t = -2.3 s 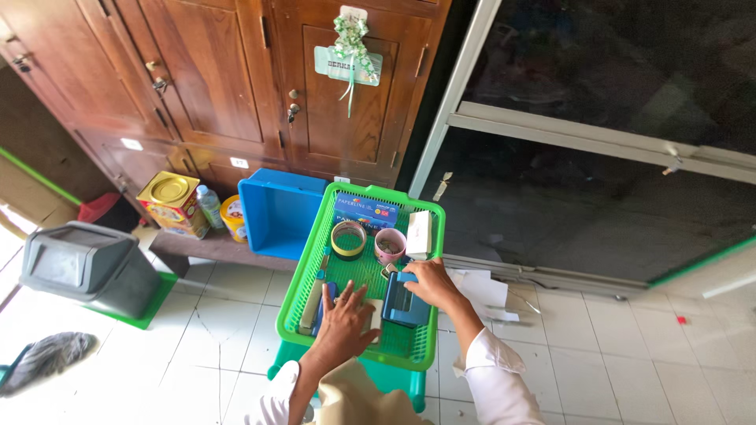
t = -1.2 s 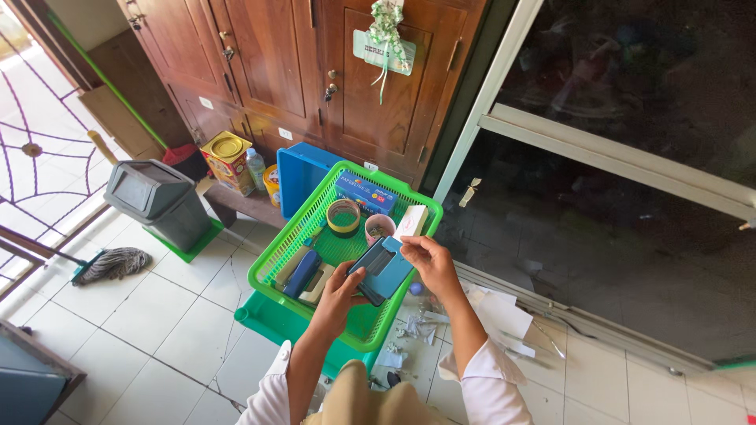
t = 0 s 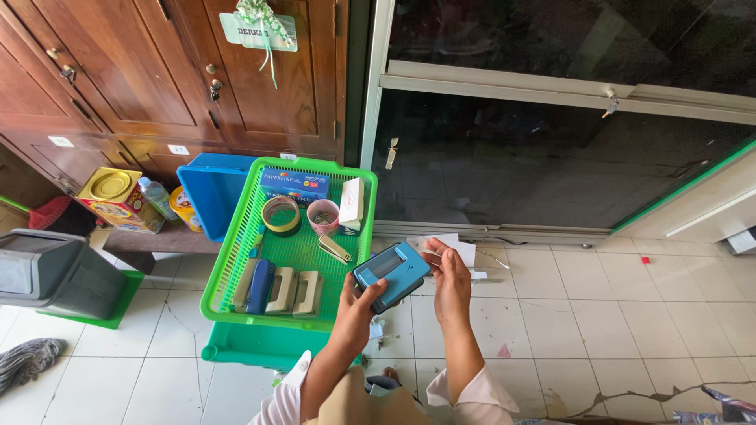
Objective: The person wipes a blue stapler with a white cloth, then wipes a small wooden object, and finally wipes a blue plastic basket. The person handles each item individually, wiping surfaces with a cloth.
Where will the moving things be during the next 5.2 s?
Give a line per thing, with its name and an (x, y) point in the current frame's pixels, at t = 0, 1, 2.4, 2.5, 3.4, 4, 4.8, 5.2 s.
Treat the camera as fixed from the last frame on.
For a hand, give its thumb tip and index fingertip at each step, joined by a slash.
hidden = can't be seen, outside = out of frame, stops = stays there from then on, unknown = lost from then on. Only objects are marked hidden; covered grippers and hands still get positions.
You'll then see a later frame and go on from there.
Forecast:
blue hole punch: (391, 275) (392, 261) (381, 293) (385, 292) (439, 280) (469, 335) (502, 374) (537, 379)
left hand: (381, 282)/(372, 267) (378, 271)/(352, 259) (359, 305)/(346, 295) (363, 305)/(350, 293) (447, 300)/(411, 301) (488, 357)/(438, 365) (518, 394)/(474, 401) (554, 398)/(518, 407)
right hand: (450, 250)/(432, 242) (409, 218)/(388, 220) (411, 264)/(380, 254) (415, 262)/(378, 252) (442, 251)/(420, 253) (472, 313)/(437, 303) (494, 349)/(469, 354) (551, 368)/(533, 361)

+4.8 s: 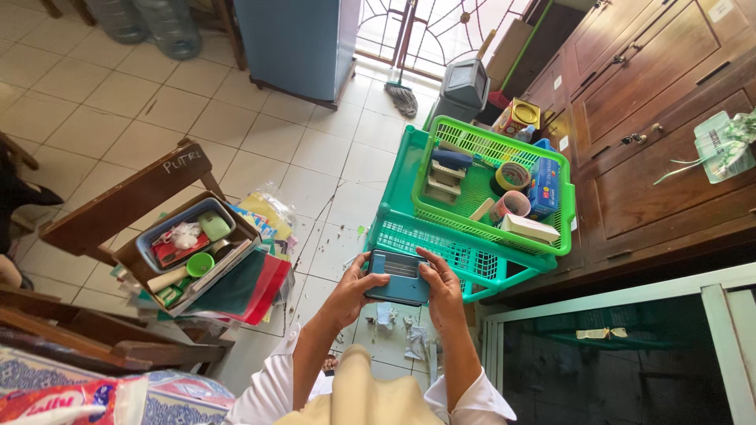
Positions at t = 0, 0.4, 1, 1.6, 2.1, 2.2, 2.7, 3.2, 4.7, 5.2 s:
blue hole punch: (398, 277) (388, 315) (353, 361) outside outside outside outside outside outside (476, 415)
crumpled white cloth: hidden outside outside outside outside (278, 408) outside outside (446, 381) (484, 355)
left hand: (385, 276)/(378, 254) (374, 313)/(365, 294) (314, 376)/(307, 354) outside/(283, 419) outside outside outside/(290, 422) outside/(290, 419) (442, 414)/(438, 390) (461, 406)/(456, 381)
right hand: (424, 266)/(419, 251) (410, 299)/(421, 274) outside outside outside outside outside outside outside (499, 387)/(500, 366)

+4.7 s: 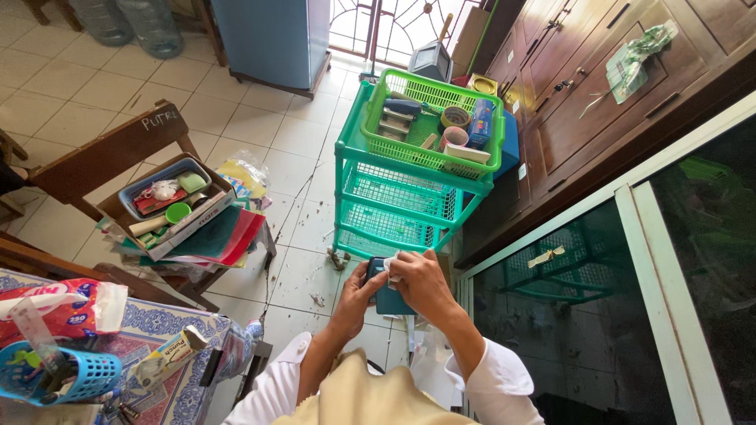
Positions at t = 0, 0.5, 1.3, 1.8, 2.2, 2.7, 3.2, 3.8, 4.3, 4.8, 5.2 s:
blue hole punch: (391, 290) (411, 278) (407, 244) (408, 230) (404, 226) (408, 212) (408, 211) (403, 218) (402, 220) (403, 221) (398, 233)
crumpled white cloth: (392, 267) (428, 244) (441, 209) (432, 205) (432, 214) (402, 209) (397, 215) (436, 210) (413, 222) (415, 216) (446, 213)
left hand: (382, 276)/(382, 265) (397, 268)/(396, 257) (388, 231)/(392, 226) (392, 217)/(396, 214) (390, 212)/(391, 213) (392, 210)/(388, 215) (389, 211)/(385, 216) (384, 205)/(398, 205) (382, 209)/(386, 211) (391, 215)/(386, 214) (383, 224)/(381, 221)
right hand: (394, 282)/(392, 278) (425, 248)/(425, 232) (451, 215)/(447, 210) (433, 220)/(431, 206) (434, 232)/(434, 219) (405, 238)/(397, 219) (396, 243)/(390, 220) (432, 228)/(438, 213) (410, 241)/(411, 227) (412, 242)/(414, 224) (453, 226)/(455, 214)

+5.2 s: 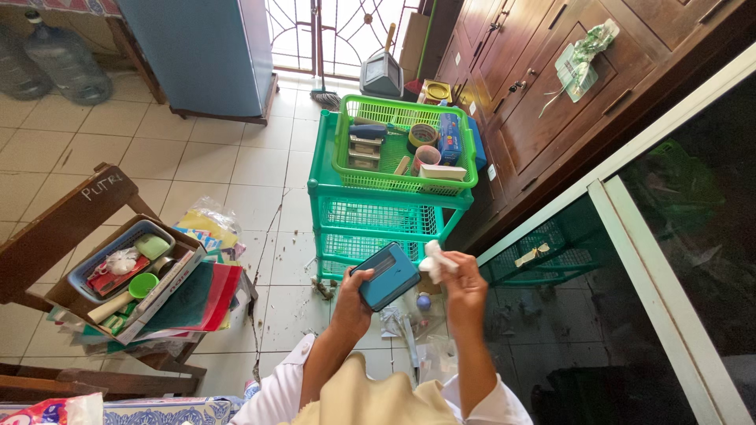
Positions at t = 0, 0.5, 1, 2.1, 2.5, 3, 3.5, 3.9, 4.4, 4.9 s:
blue hole punch: (385, 276) (384, 279) (381, 265) (376, 260) (384, 262) (385, 261) (389, 259) (395, 264) (379, 249) (398, 259)
crumpled white cloth: (436, 261) (409, 259) (429, 269) (408, 260) (374, 250) (389, 280) (410, 259) (425, 262) (416, 255) (386, 251)
left hand: (368, 271)/(364, 266) (365, 276)/(362, 265) (353, 253)/(360, 256) (346, 249)/(371, 249) (357, 251)/(359, 251) (357, 254)/(358, 257) (362, 244)/(383, 246) (366, 250)/(370, 254) (350, 235)/(373, 235) (368, 245)/(372, 248)
right hand: (442, 264)/(442, 251) (416, 272)/(406, 255) (438, 278)/(436, 260) (413, 276)/(410, 253) (379, 275)/(371, 255) (384, 300)/(371, 284) (412, 276)/(400, 261) (404, 283)/(401, 268) (420, 273)/(413, 255) (392, 281)/(382, 258)

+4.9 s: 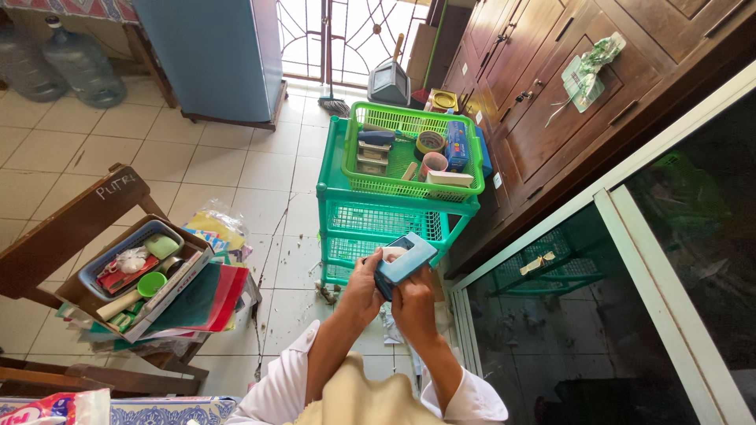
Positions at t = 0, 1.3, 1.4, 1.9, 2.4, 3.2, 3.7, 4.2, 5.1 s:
blue hole punch: (404, 262) (396, 263) (390, 263) (398, 273) (394, 270) (395, 276) (395, 294) (392, 272) (379, 284)
crumpled white cloth: (393, 254) (396, 293) (407, 298) (396, 266) (425, 277) (452, 277) (400, 258) (439, 252) (390, 257)
left hand: (375, 248)/(379, 251) (368, 248)/(371, 250) (367, 251)/(366, 253) (374, 261)/(372, 262) (371, 260)/(370, 260) (374, 273)/(369, 264) (389, 282)/(384, 273) (390, 309)/(401, 291) (380, 308)/(396, 300)
right hand: (399, 284)/(389, 261) (401, 309)/(390, 294) (416, 303)/(409, 291) (396, 299)/(386, 278) (407, 293)/(406, 276) (456, 290)/(460, 274) (403, 269)/(400, 261) (446, 252)/(448, 243) (397, 268)/(386, 253)

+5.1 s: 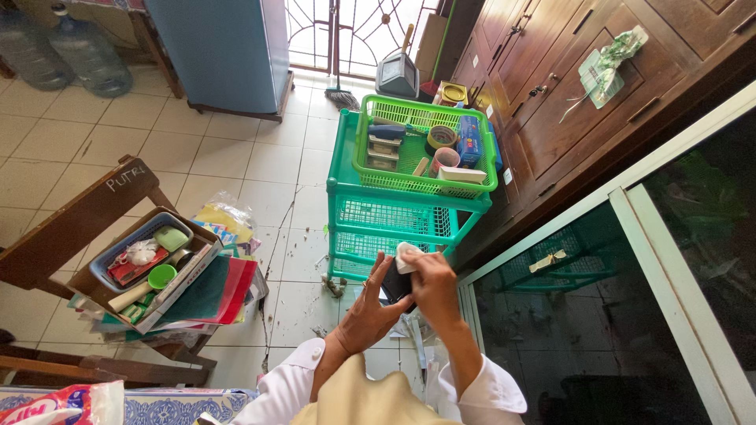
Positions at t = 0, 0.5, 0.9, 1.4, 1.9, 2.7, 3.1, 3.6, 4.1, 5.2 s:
blue hole punch: (396, 283) (380, 278) (382, 266) (410, 204) (414, 155) (386, 180) (385, 181) (388, 176) (382, 179) (382, 182)
crumpled white cloth: (408, 256) (449, 257) (435, 271) (437, 182) (444, 140) (407, 166) (405, 167) (411, 163) (403, 169) (405, 164)
left hand: (397, 307)/(414, 300) (363, 275)/(361, 260) (358, 249)/(361, 252) (384, 179)/(393, 194) (371, 155)/(376, 145) (368, 158)/(372, 157) (372, 162)/(376, 161) (377, 160)/(381, 158) (378, 159)/(381, 157) (373, 156)/(375, 155)
right hand: (414, 268)/(404, 252) (466, 249)/(455, 241) (419, 275)/(420, 243) (439, 190)/(432, 170) (434, 138)/(432, 134) (402, 169)/(399, 161) (400, 173)/(400, 162) (406, 170)/(409, 159) (399, 178)/(396, 163) (397, 169)/(398, 157)

